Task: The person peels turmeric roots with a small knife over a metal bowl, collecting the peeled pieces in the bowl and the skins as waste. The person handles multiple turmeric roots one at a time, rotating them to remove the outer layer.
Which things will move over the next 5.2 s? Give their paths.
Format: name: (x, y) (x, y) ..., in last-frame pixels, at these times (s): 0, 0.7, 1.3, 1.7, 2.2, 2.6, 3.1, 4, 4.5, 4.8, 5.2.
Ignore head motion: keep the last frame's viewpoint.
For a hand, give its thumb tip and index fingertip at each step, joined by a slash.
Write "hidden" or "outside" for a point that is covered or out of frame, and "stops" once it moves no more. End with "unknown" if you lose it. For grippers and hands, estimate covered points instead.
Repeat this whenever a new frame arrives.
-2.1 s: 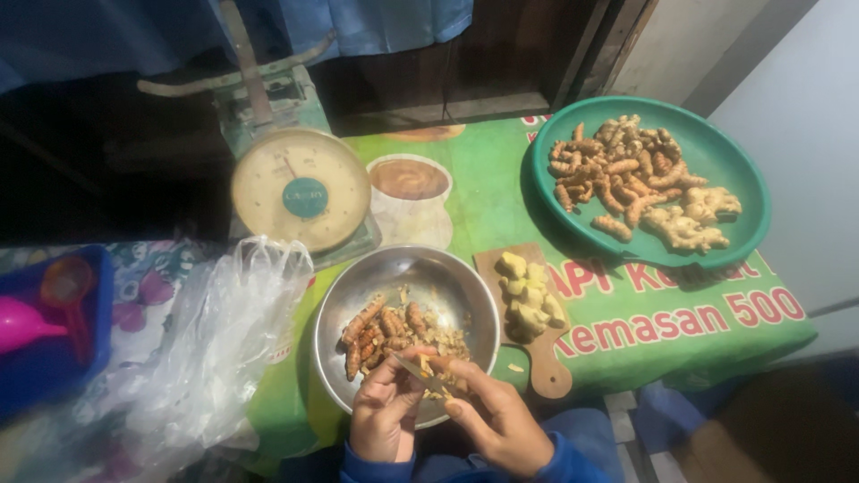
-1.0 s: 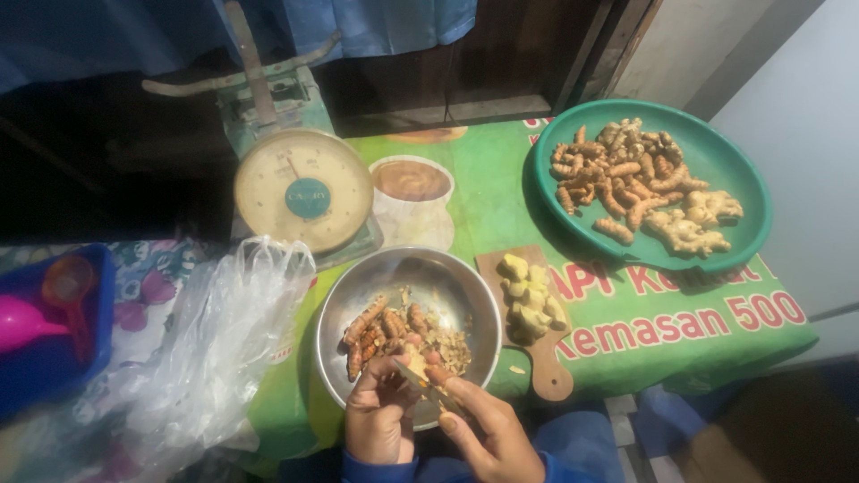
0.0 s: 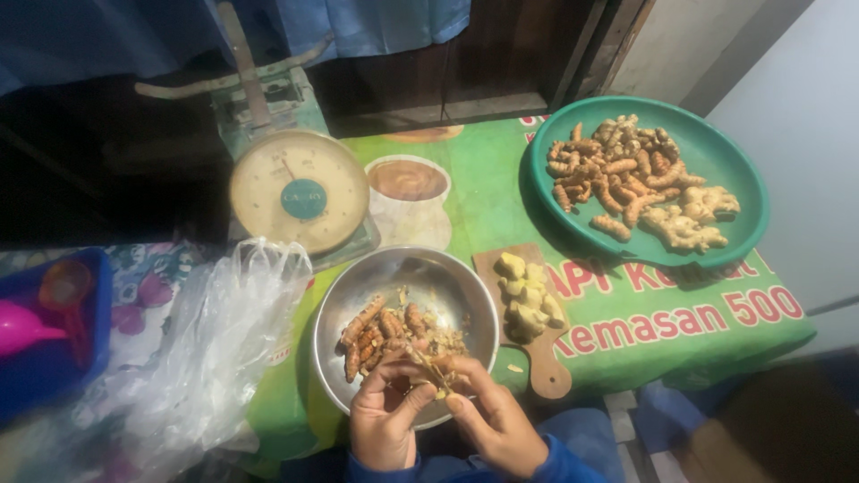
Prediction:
small paring knife: (436, 374) (456, 364) (431, 385) (432, 385) (444, 355) (434, 385) (426, 379) (452, 350) (437, 381) (467, 357) (436, 382)
left hand: (432, 392)/(418, 373) (415, 379)/(401, 350) (422, 390)/(400, 365) (420, 387)/(400, 365) (423, 385)/(408, 358) (407, 381)/(407, 347) (416, 382)/(409, 352) (427, 385)/(430, 360) (422, 390)/(419, 362) (430, 390)/(418, 356) (430, 394)/(420, 362)
right hand: (450, 403)/(440, 365) (467, 379)/(458, 356) (444, 411)/(438, 367) (443, 411)/(436, 364) (466, 373)/(450, 363) (454, 411)/(446, 362) (442, 405)/(439, 364) (473, 369)/(465, 364) (454, 403)/(446, 367) (480, 380)/(459, 348) (458, 408)/(447, 366)

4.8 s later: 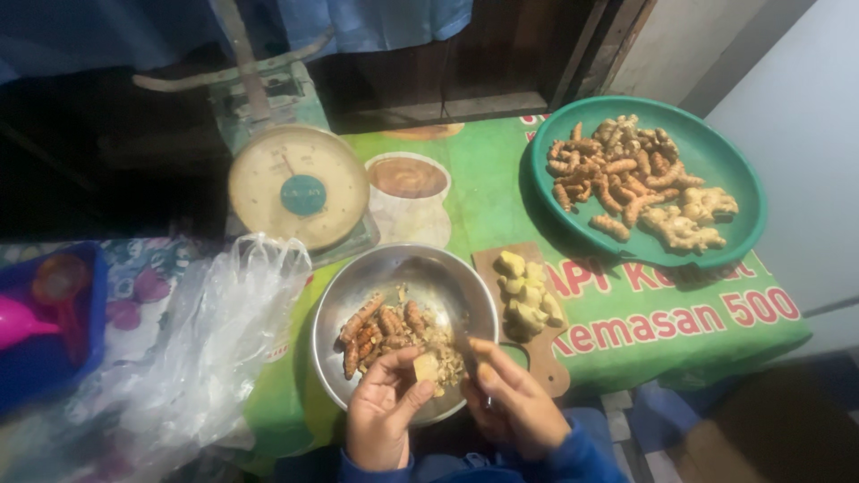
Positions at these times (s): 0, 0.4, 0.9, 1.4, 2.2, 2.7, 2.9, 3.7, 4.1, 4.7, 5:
small paring knife: (466, 356) (434, 380) (466, 354) (433, 366) (446, 365) (425, 371) (427, 366) (426, 366) (454, 358) (421, 393) (418, 392)
right hand: (479, 379)/(458, 347) (456, 406)/(445, 365) (481, 359)/(466, 342) (453, 392)/(453, 348) (457, 389)/(453, 350) (446, 395)/(450, 358) (446, 389)/(441, 357) (447, 392)/(445, 353) (467, 375)/(450, 356) (447, 421)/(434, 379) (445, 418)/(435, 382)

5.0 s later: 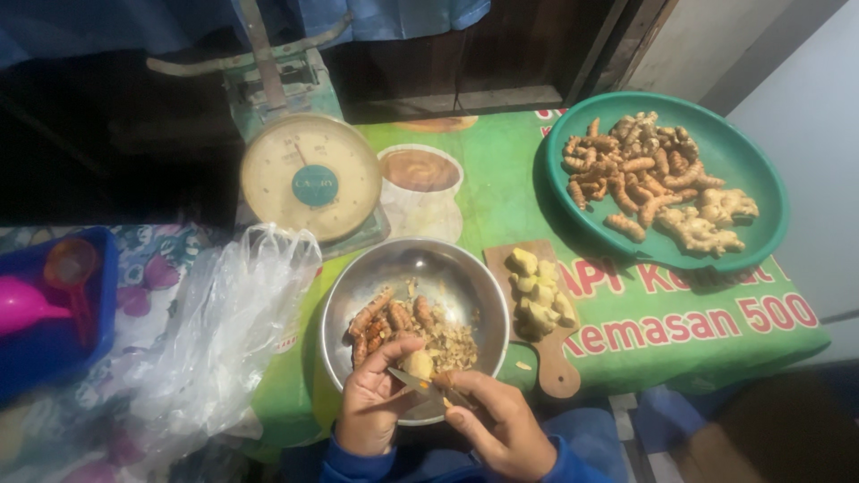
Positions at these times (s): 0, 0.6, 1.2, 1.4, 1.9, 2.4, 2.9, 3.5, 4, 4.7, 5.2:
small paring knife: (424, 388) (450, 383) (429, 383) (430, 388) (425, 383) (430, 374) (454, 376) (427, 373) (434, 378) (464, 343) (425, 388)
left hand: (427, 393)/(416, 344) (441, 398)/(434, 354) (422, 386)/(413, 338) (424, 393)/(413, 338) (429, 390)/(415, 344) (427, 391)/(423, 345) (421, 377)/(412, 339) (425, 383)/(414, 348) (424, 387)/(419, 346) (418, 368)/(420, 341) (411, 370)/(409, 325)
right hand: (452, 415)/(442, 379) (469, 396)/(454, 375) (451, 416)/(445, 369) (453, 421)/(445, 374) (451, 415)/(447, 378) (452, 402)/(446, 367) (463, 393)/(451, 355) (449, 402)/(446, 367) (452, 403)/(442, 369) (479, 366)/(460, 348) (446, 413)/(443, 368)

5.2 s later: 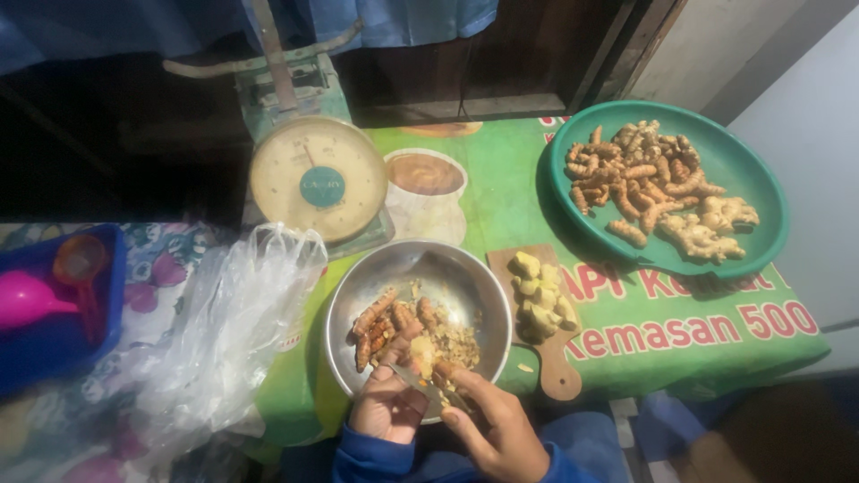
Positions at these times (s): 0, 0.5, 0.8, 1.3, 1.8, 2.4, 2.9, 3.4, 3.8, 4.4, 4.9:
small paring knife: (427, 389) (432, 373) (429, 371) (468, 356) (455, 363) (438, 372) (458, 365) (454, 365) (459, 363) (433, 357) (440, 366)
pale yellow partly peeled root piece: (423, 357) (432, 355) (431, 356) (440, 363) (427, 357) (419, 362) (425, 365) (430, 365) (430, 368) (435, 380) (435, 385)
left hand: (413, 371)/(411, 327) (425, 372)/(429, 332) (422, 381)/(426, 339) (430, 372)/(433, 342) (414, 368)/(410, 340) (425, 378)/(408, 356) (434, 380)/(415, 356) (440, 378)/(428, 357) (427, 371)/(426, 341) (431, 374)/(430, 349) (425, 372)/(428, 349)
right hand: (448, 415)/(445, 370) (449, 397)/(452, 367) (454, 401)/(446, 367) (479, 368)/(465, 347) (473, 370)/(470, 336) (453, 402)/(451, 364) (465, 386)/(453, 351) (463, 374)/(449, 349) (474, 381)/(463, 341) (458, 387)/(455, 354) (457, 394)/(451, 355)

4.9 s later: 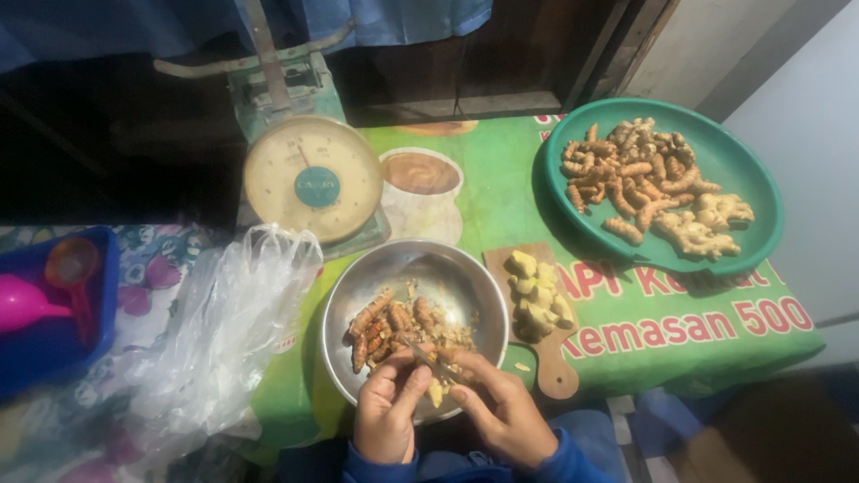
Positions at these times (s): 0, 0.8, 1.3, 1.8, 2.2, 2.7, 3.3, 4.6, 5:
small paring knife: (438, 366) (435, 370) (476, 349) (451, 377) (430, 392) (430, 398) (449, 378) (464, 362) (429, 369)
pale yellow partly peeled root piece: (432, 385) (429, 386) (420, 366) (414, 361) (418, 359) (421, 370) (430, 358) (422, 349) (419, 351)
left hand: (423, 373)/(425, 349) (421, 374)/(429, 354) (432, 384)/(434, 339) (425, 380)/(421, 350) (416, 390)/(410, 331) (420, 406)/(422, 343) (423, 379)/(424, 339) (412, 370)/(408, 339) (417, 379)/(407, 336)
right hand: (454, 394)/(448, 355) (459, 393)/(451, 356) (484, 355)/(479, 347) (468, 398)/(447, 362) (457, 424)/(436, 381) (461, 426)/(444, 387) (459, 398)/(449, 364) (471, 382)/(459, 345) (450, 403)/(449, 364)

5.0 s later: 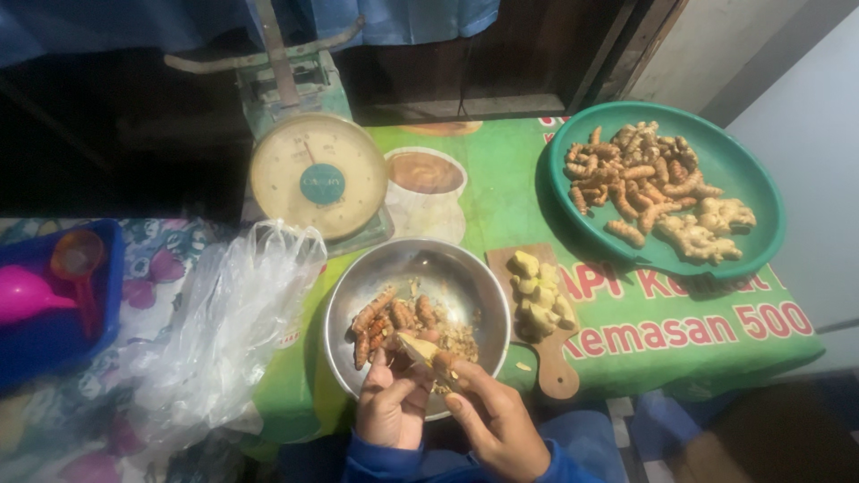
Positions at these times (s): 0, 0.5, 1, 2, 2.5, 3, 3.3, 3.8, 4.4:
small paring knife: (429, 368) (431, 366) (460, 355) (443, 366) (466, 349) (462, 347) (465, 333) (435, 379) (463, 326)
pale yellow partly peeled root piece: (420, 349) (418, 353) (432, 359) (430, 368) (446, 365) (450, 375) (444, 365) (433, 359) (428, 360)
left hand: (417, 377)/(408, 334) (420, 377)/(406, 339) (445, 373)/(420, 349) (441, 382)/(437, 348) (448, 380)/(451, 352) (460, 385)/(463, 354) (430, 372)/(439, 348) (419, 379)/(426, 349) (418, 369)/(421, 342)
right hand: (450, 401)/(450, 363) (448, 396)/(445, 358) (465, 364)/(456, 337) (462, 395)/(462, 354) (476, 368)/(465, 334) (473, 361)/(465, 333) (480, 352)/(459, 342) (462, 405)/(453, 363) (473, 357)/(463, 335)

